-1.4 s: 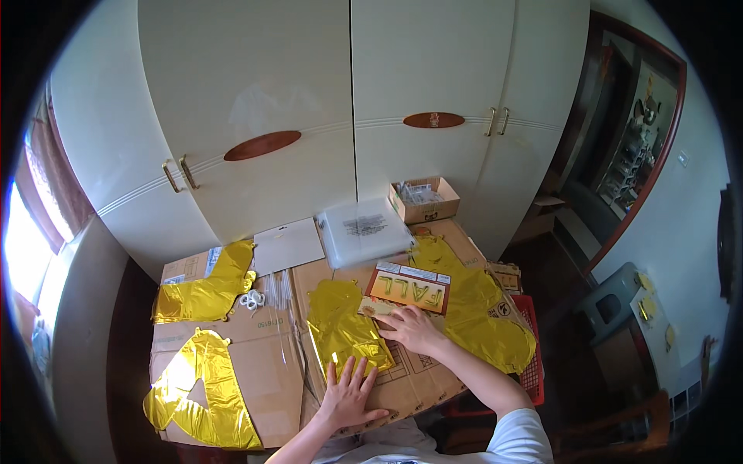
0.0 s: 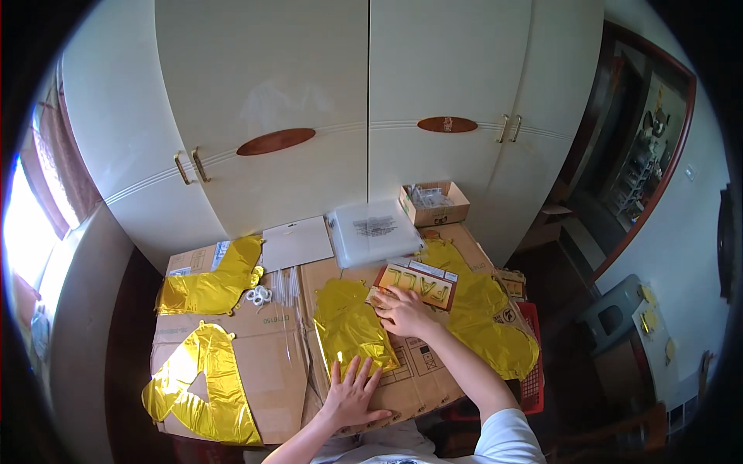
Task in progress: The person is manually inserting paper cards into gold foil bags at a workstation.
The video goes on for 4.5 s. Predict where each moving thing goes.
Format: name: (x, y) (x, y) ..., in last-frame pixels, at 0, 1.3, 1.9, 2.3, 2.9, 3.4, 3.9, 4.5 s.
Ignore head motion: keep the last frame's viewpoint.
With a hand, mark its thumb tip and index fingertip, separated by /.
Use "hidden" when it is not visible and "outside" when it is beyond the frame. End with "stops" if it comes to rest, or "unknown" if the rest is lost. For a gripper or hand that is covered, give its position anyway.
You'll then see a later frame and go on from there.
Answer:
right hand: (385, 323)/(378, 312) (388, 374)/(382, 358) (389, 372)/(377, 355) (386, 355)/(374, 337) (348, 359)/(329, 346) (333, 336)/(319, 322) (357, 299)/(349, 279) (416, 315)/(399, 287)

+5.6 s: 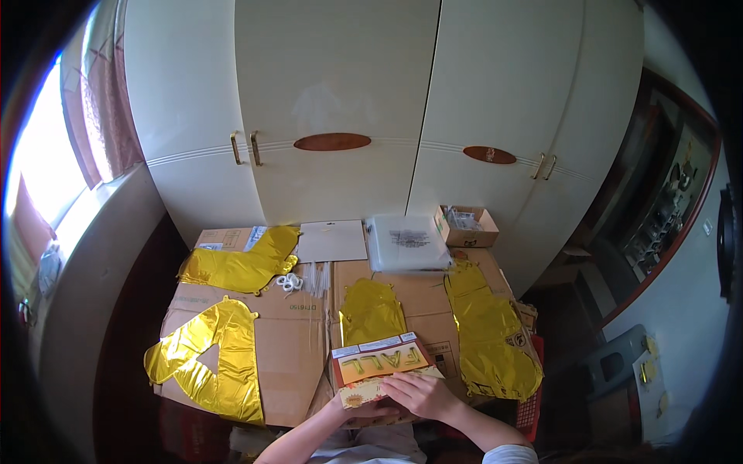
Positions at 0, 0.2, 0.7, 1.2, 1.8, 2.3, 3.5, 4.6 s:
printed FALL paper card: (384, 368) (381, 361) (373, 353) stops
gold foil balloon: (373, 322) (372, 318) (369, 305) (369, 305) (369, 305) (369, 304) (369, 299) (368, 305)
left hand: (398, 414)/(397, 385) (395, 412)/(388, 388) (398, 411)/(388, 379) (397, 409)/(388, 376) (377, 396)/(369, 375) (382, 372)/(374, 343) (384, 372)/(386, 347) (387, 378)/(387, 350)
right hand: (398, 395)/(385, 384) (391, 393)/(380, 380) (371, 353)/(361, 336) (371, 350)/(360, 336) (372, 353)/(363, 337) (389, 311)/(396, 298) (385, 310)/(390, 282) (384, 311)/(383, 303)

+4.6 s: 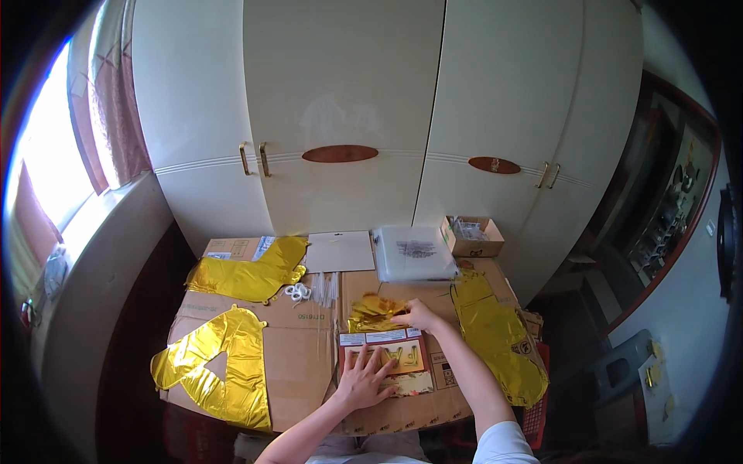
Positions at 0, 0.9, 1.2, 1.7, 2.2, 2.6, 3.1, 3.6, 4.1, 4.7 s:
gold foil balloon: (376, 314) (382, 349) (381, 349) (378, 349) (378, 351) (379, 354) (381, 355) (384, 354) stops
left hand: (395, 386)/(395, 359) (393, 389)/(382, 368) (396, 387)/(384, 366) (397, 389)/(375, 380) (386, 386)/(374, 372) (367, 376)/(363, 368) (392, 361)/(372, 335) (393, 361)/(375, 338) (393, 361)/(379, 338) (400, 360)/(381, 332)
right hand: (392, 321)/(391, 313) (408, 355)/(395, 347) (404, 358)/(397, 348) (381, 348)/(373, 332) (382, 355)/(374, 340) (386, 357)/(374, 343) (386, 358)/(377, 342) (395, 351)/(393, 333) stops

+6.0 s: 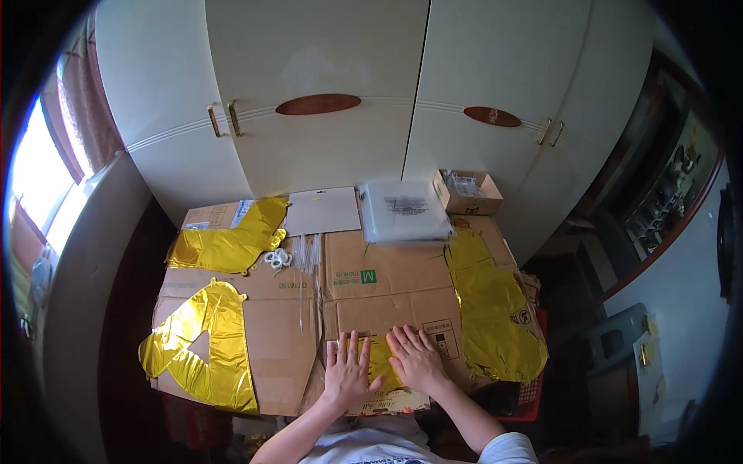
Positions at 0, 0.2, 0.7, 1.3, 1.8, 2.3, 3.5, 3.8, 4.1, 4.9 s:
printed FALL paper card: (377, 376) (377, 376) (375, 377) (469, 390) (473, 327) stops
gold foil balloon: (378, 362) (380, 363) (383, 361) (379, 368) (381, 367) (378, 367) (371, 368) (369, 369) (370, 370) (377, 378)
left hand: (384, 375)/(366, 338) (384, 374)/(367, 337) (380, 367)/(384, 338) (379, 374)/(389, 351) (379, 376)/(390, 353) (377, 379)/(389, 353) (342, 367)/(341, 335) (345, 376)/(350, 348) (349, 381)/(349, 350) (355, 415)/(366, 382)
right hand: (392, 359)/(393, 333) (391, 376)/(394, 346) (396, 415)/(384, 401) (494, 414)/(491, 411) (488, 358)/(481, 349) (374, 368)/(384, 334) (371, 375)/(379, 338) (371, 375)/(379, 338) (371, 376)/(379, 338) (411, 403)/(410, 359)

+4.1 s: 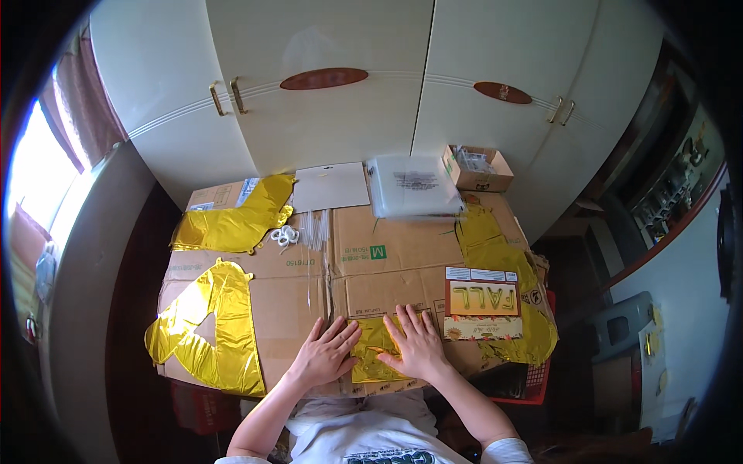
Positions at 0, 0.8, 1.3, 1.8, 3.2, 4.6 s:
gold foil balloon: (378, 349) (386, 358) (385, 377) (392, 332) (378, 300) (373, 335)
left hand: (357, 362)/(357, 329) (363, 397)/(375, 362) (362, 397)/(371, 379) (360, 329)/(369, 326) (355, 308)/(370, 292) (348, 317)/(371, 318)
right hand: (380, 356)/(388, 316) (421, 384)/(419, 338) (419, 389)/(406, 381) (423, 323)/(417, 320) (413, 310)/(410, 303) (392, 288)/(379, 282)

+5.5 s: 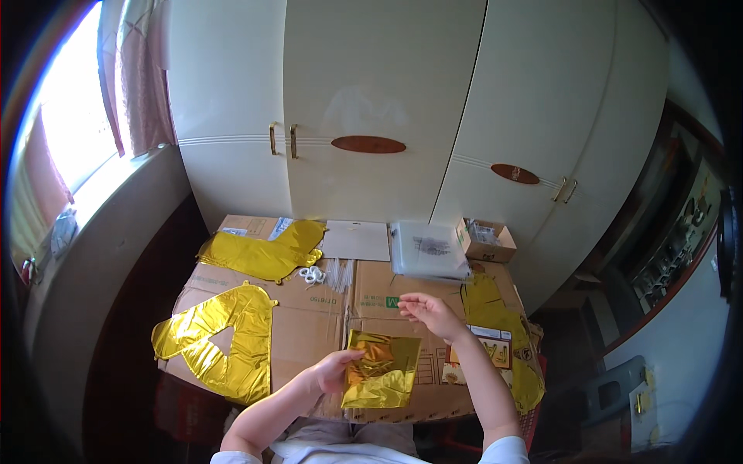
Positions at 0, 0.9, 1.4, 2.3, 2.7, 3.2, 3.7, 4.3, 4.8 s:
gold foil balloon: (381, 370) (298, 359) (300, 365) (284, 358) (345, 350) (384, 365) stops
plain white backing card: (355, 241) (356, 239) (354, 239) (380, 333) (386, 365) (380, 367) stops
left hand: (362, 353)/(381, 357) (266, 354)/(284, 347) (271, 356)/(287, 349) (254, 349)/(274, 341) (331, 332)/(345, 337) (387, 347)/(394, 354) (387, 350)/(394, 358) (361, 352)/(369, 342) (361, 350)/(374, 339)
right hand: (401, 308)/(395, 301) (366, 261)/(368, 256) (368, 255)/(371, 254) (389, 359)/(381, 352) (405, 390)/(402, 381) (411, 338)/(409, 328) (401, 338)/(397, 338) (408, 344)/(409, 346) (387, 362)/(389, 342)

